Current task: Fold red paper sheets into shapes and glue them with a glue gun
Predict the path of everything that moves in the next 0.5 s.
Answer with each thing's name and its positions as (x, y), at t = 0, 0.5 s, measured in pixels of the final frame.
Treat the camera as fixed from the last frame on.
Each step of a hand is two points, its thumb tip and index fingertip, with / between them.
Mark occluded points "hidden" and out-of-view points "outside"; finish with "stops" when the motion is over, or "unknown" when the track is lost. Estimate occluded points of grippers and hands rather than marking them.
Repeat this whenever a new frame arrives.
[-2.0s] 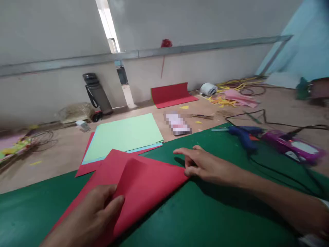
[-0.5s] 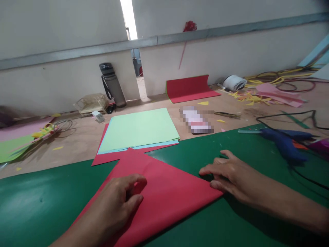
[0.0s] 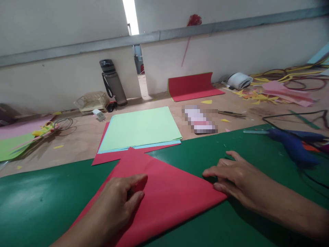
right hand: (214, 182)/(203, 180) (225, 189)/(214, 175)

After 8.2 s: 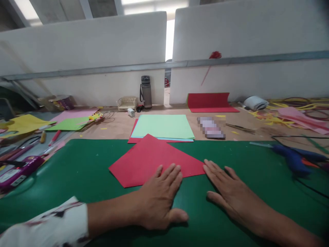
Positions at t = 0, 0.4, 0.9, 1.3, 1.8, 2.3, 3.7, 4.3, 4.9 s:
folded red paper sheet: (152, 161) (157, 160) (155, 161) (151, 162) (157, 150) (157, 150) (156, 155) (167, 170) (161, 169)
left hand: (193, 219)/(186, 175) (106, 193)/(115, 173) (124, 201)/(120, 209) (118, 184)/(118, 192) (126, 187)/(125, 189) (120, 170)/(119, 177) unknown
right hand: (206, 193)/(199, 168) (208, 190)/(201, 168) (204, 184)/(200, 167) (189, 173)/(188, 170) (194, 168)/(190, 172) (194, 168)/(190, 172) (196, 175)/(192, 179) (194, 185)/(195, 188) (199, 154)/(199, 168)

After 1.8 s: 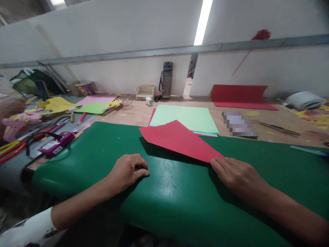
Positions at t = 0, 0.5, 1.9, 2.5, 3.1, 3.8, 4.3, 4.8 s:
folded red paper sheet: (179, 141) (178, 141) (178, 145) (191, 162) (187, 160) (203, 153) (207, 157) (204, 163)
left hand: (148, 171)/(146, 173) (141, 155)/(140, 161) unknown
right hand: (222, 164)/(215, 168) (222, 164)/(215, 168) (223, 172)/(217, 175) (225, 181)/(224, 184) (232, 150)/(229, 165) (228, 142)/(216, 146) (237, 146)/(222, 149) (263, 153)/(241, 151)

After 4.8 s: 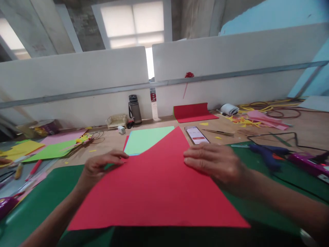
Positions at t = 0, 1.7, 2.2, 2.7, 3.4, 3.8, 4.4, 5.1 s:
folded red paper sheet: (160, 189) (163, 175) (164, 175) (163, 175) (165, 175) (164, 175) (166, 176) (167, 173)
left hand: (121, 167)/(124, 165) (142, 182)/(138, 183) (144, 180)/(141, 177) (145, 183)/(141, 172) (145, 180)/(141, 171) unknown
right hand: (194, 166)/(183, 168) (187, 175)/(198, 184) (187, 177)/(199, 186) (188, 178)/(199, 186) (188, 178)/(197, 187) (189, 181)/(198, 190) (191, 185)/(201, 190) (189, 182)/(201, 189)

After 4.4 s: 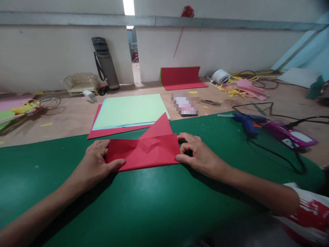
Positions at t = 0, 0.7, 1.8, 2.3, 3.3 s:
left hand: (125, 158)/(121, 154) (118, 160)/(116, 159) (113, 162)/(109, 134) (114, 166)/(145, 163) (83, 179)/(119, 172)
right hand: (175, 156)/(186, 161) (174, 154)/(185, 159) (174, 154)/(183, 158) (175, 162)/(156, 160) (194, 169)/(175, 162)

